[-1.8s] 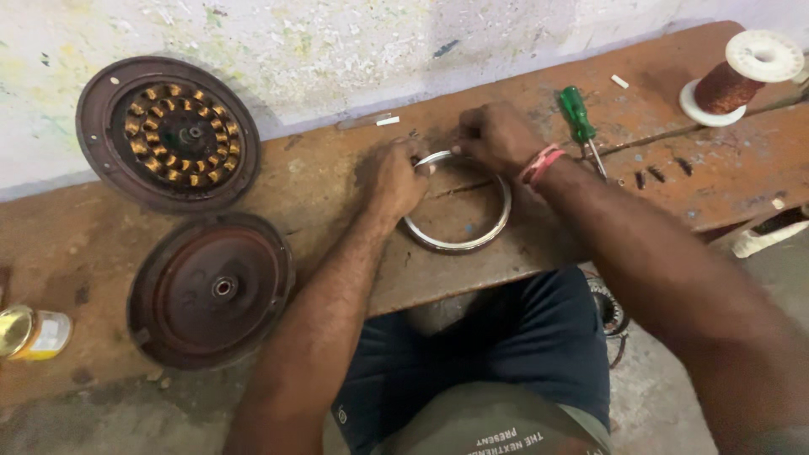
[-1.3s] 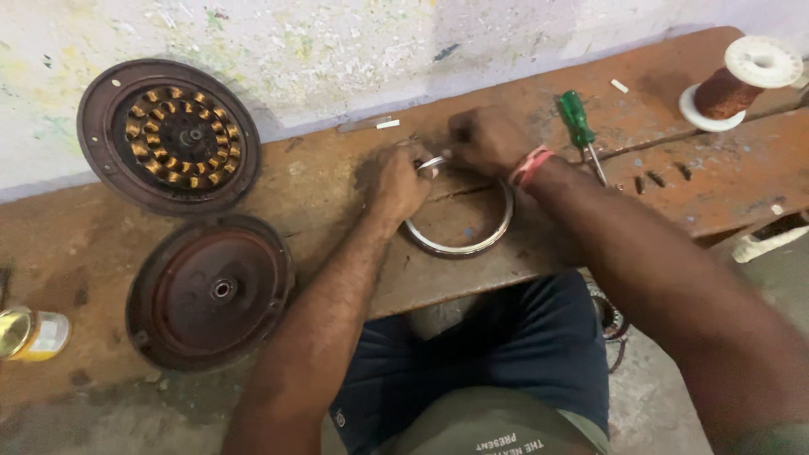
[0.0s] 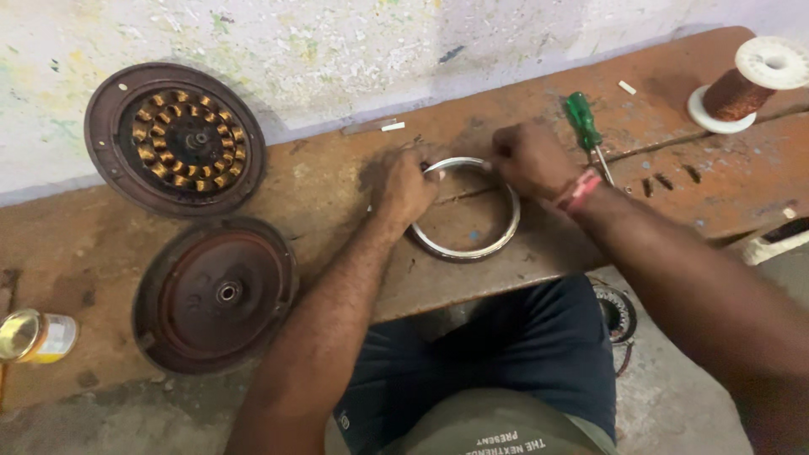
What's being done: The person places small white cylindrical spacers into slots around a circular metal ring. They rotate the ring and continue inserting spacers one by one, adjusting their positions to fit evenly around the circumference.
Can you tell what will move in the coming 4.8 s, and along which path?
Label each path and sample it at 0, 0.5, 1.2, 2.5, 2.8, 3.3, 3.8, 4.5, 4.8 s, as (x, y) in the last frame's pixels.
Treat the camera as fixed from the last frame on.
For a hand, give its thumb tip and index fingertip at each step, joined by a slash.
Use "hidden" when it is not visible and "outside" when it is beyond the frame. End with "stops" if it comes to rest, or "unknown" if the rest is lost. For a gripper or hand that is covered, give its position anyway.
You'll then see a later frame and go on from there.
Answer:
right hand: (489, 160)/(495, 156) (494, 165)/(504, 158) (498, 173)/(512, 170) (501, 182)/(524, 180) (499, 174)/(520, 172) (498, 173)/(519, 172) (499, 163)/(515, 161) (489, 171)/(507, 169) (483, 166)/(492, 159)

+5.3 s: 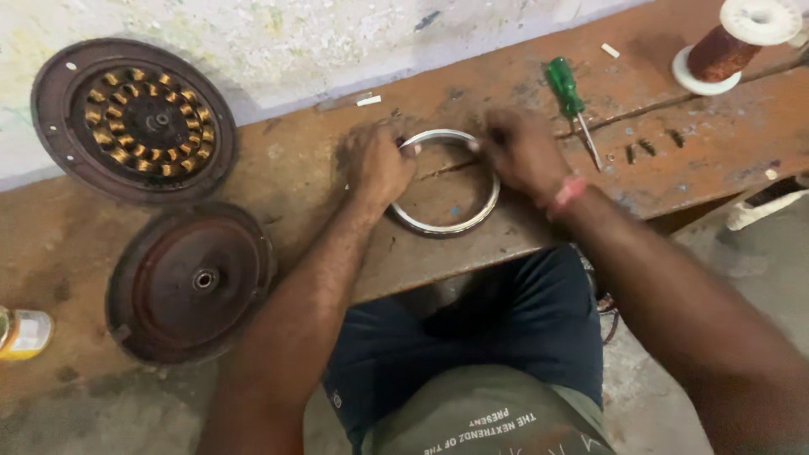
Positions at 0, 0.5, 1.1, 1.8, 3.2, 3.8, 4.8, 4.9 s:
small green-backed sandpaper piece: hidden hidden hidden hidden hidden (479, 197) (469, 162) (469, 162)
left hand: (415, 145)/(409, 135) (415, 144)/(415, 129) (413, 145)/(411, 130) (416, 141)/(410, 125) (434, 165)/(415, 120) (424, 167)/(414, 127) stops
right hand: (471, 140)/(493, 139) (477, 146)/(494, 144) (461, 124)/(480, 120) (512, 71)/(520, 81) (489, 182)/(507, 173) (483, 192)/(504, 186) (470, 158)/(490, 154) (462, 143)/(482, 136)

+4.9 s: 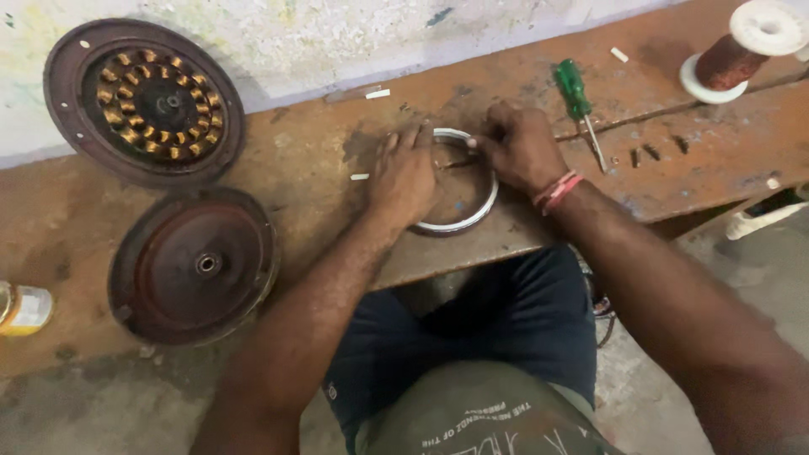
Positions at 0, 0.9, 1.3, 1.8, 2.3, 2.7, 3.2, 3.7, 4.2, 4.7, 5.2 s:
small green-backed sandpaper piece: (478, 162) (480, 164) (487, 180) (482, 168) (487, 169) (472, 150) (472, 149) (469, 146) (468, 146) hidden hidden
right hand: (472, 143)/(491, 136) (480, 156)/(505, 151) (488, 173)/(508, 165) (483, 161)/(503, 157) (488, 163)/(509, 160) (471, 145)/(486, 142) (470, 142)/(490, 141) (469, 138)/(487, 137) (468, 138)/(487, 136) (465, 136)/(476, 134) (465, 136)/(485, 132)

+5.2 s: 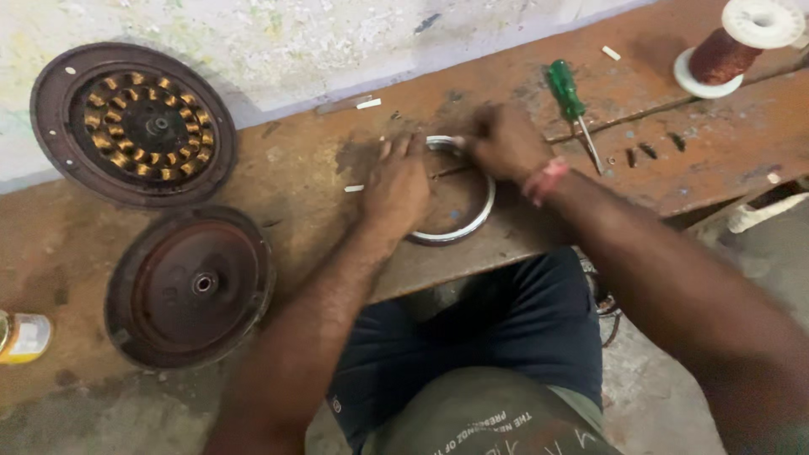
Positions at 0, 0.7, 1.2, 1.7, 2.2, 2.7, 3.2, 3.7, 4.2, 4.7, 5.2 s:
small green-backed sandpaper piece: hidden (495, 180) (486, 112) (497, 146) (435, 125) (470, 141) (485, 149) (465, 141) (467, 144) (486, 151) (451, 134)
left hand: (425, 188)/(418, 129) (431, 186)/(423, 130) (449, 150)/(433, 107) (467, 143)/(481, 159) (442, 131)/(429, 127) (460, 148)/(461, 137) (464, 160)/(472, 153) (449, 150)/(460, 140) (447, 155)/(463, 138) (458, 167)/(473, 148) (442, 149)/(451, 140)
right hand: (458, 142)/(478, 137) (497, 171)/(512, 169) (491, 117)/(497, 109) (505, 148)/(507, 130) (493, 166)/(501, 142) (480, 183)/(484, 153) (483, 182)/(494, 161) (487, 181)/(494, 165) stops

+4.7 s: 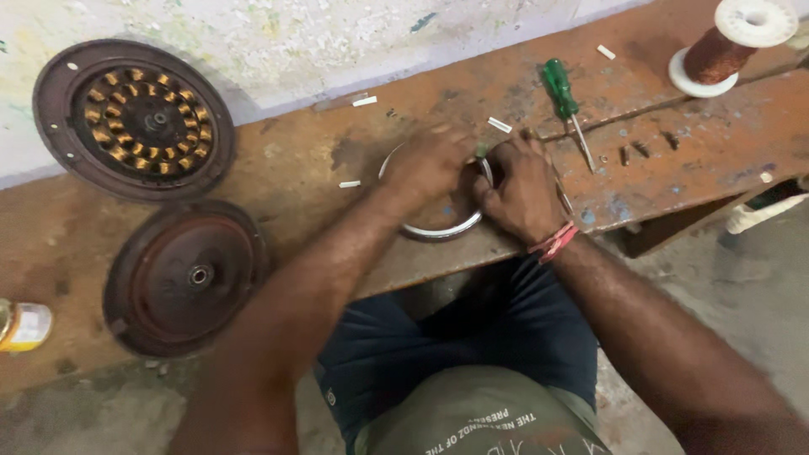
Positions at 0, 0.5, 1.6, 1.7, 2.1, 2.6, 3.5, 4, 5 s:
small green-backed sandpaper piece: (480, 150) (446, 133) (453, 136) (466, 148) (470, 150) (477, 153) (443, 135) (440, 134) (433, 134)
left hand: (452, 166)/(468, 148) (436, 148)/(446, 139) (439, 151)/(444, 145) (445, 154)/(456, 145) (456, 172)/(464, 155) (450, 163)/(461, 149) (429, 144)/(433, 140) (452, 153)/(461, 144) (420, 154)/(424, 146)

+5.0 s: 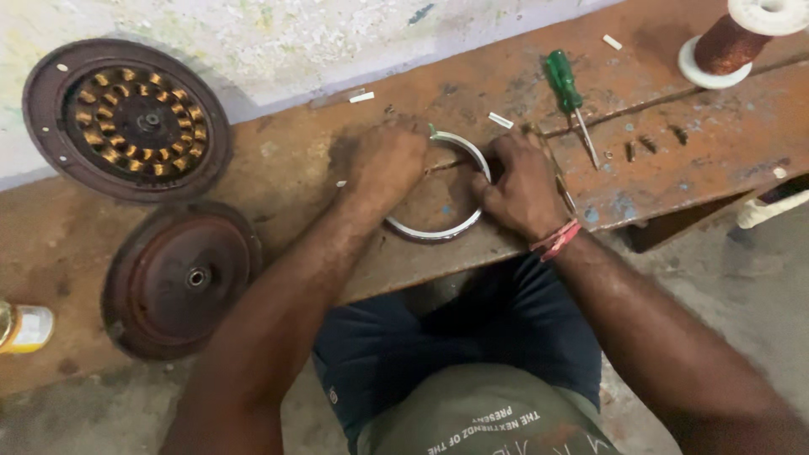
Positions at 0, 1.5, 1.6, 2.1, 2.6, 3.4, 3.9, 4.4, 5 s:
small green-backed sandpaper piece: (432, 130) (476, 146) (476, 146) (473, 147) (455, 144) (478, 149) (441, 102) (485, 144) (514, 138)
left hand: (419, 151)/(423, 143) (448, 166)/(457, 153) (457, 162)/(467, 150) (448, 162)/(460, 143) (433, 154)/(443, 147) (457, 161)/(462, 155) (434, 116)/(435, 115) (477, 154)/(483, 150) (480, 247)/(449, 145)
right hand: (479, 179)/(486, 160) (481, 179)/(485, 164) (481, 182)/(483, 167) (480, 180)/(486, 165) (481, 182)/(486, 165) (479, 179)/(485, 165) (490, 154)/(494, 146) (497, 166)/(493, 157) (516, 151)/(528, 166)

